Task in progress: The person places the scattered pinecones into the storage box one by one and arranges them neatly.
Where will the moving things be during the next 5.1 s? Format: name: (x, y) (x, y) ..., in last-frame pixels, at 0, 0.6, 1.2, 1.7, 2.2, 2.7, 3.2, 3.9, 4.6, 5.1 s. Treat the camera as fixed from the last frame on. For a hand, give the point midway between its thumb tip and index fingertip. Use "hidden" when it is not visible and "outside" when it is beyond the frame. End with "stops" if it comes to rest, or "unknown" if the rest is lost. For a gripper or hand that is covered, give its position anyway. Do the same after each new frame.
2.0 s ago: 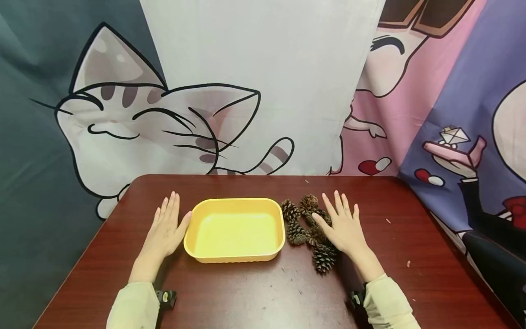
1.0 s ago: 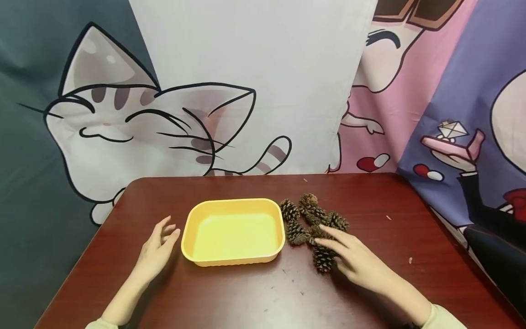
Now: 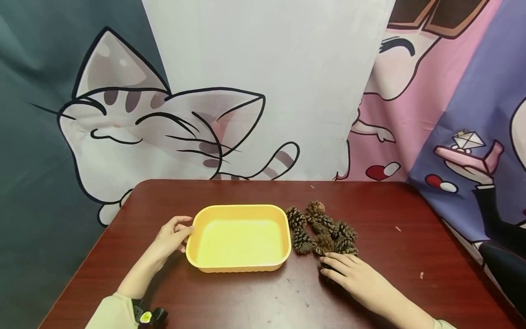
brown pinecone: (325, 272) (326, 276) (317, 268) (295, 235) (254, 235) (227, 241) (212, 255) stops
right hand: (328, 279) (324, 282) (319, 275) (297, 240) (253, 237) (221, 241) (208, 257) (205, 254) (207, 246) (237, 233)

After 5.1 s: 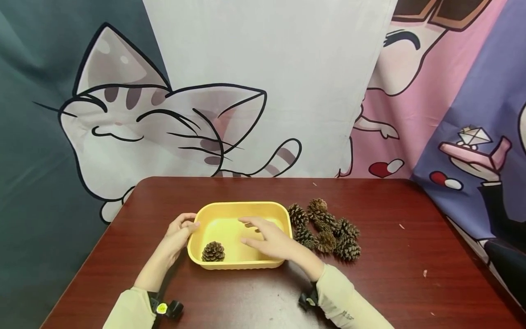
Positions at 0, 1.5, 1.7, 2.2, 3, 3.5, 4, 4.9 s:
brown pinecone: (304, 239) (301, 236) (301, 236) (304, 231) (305, 218) (263, 219) (238, 228) (216, 228)
right hand: (239, 231) (296, 236) (295, 238) (298, 230) (298, 218) (259, 222) (233, 229) (211, 230)

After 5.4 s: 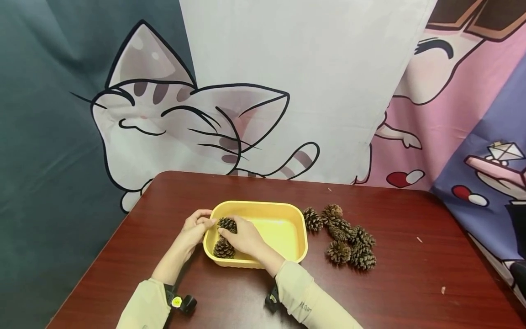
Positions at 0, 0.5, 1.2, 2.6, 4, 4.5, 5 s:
brown pinecone: (339, 253) (339, 253) (339, 253) (341, 253) (338, 252) (337, 240) (319, 224)
right hand: (221, 224) (228, 220) (247, 232) (337, 255) (333, 252) (330, 240) (313, 226)

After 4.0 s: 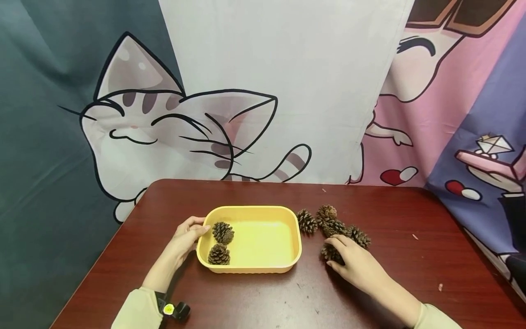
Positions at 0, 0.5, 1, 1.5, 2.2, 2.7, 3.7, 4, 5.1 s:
brown pinecone: (332, 253) (330, 241) (312, 226) (273, 226) (251, 249) (243, 252) (238, 254) stops
right hand: (327, 253) (323, 242) (305, 228) (268, 230) (243, 250) (236, 256) (230, 255) (231, 253) (289, 244)

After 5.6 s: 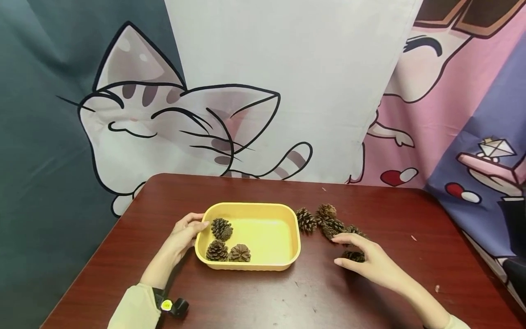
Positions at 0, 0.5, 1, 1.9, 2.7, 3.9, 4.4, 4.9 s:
brown pinecone: (354, 257) (358, 258) (349, 257) (347, 260) (332, 248) (253, 226) (247, 228) (239, 229)
right hand: (333, 251) (350, 256) (356, 261) (353, 265) (338, 254) (254, 229) (245, 230) (240, 230)

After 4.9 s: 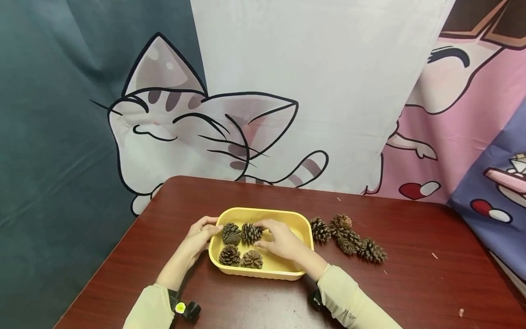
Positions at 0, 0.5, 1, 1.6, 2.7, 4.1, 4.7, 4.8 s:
right hand: (253, 235) (252, 232) (252, 232) (252, 231) (301, 220) (317, 229) (320, 224) (322, 224)

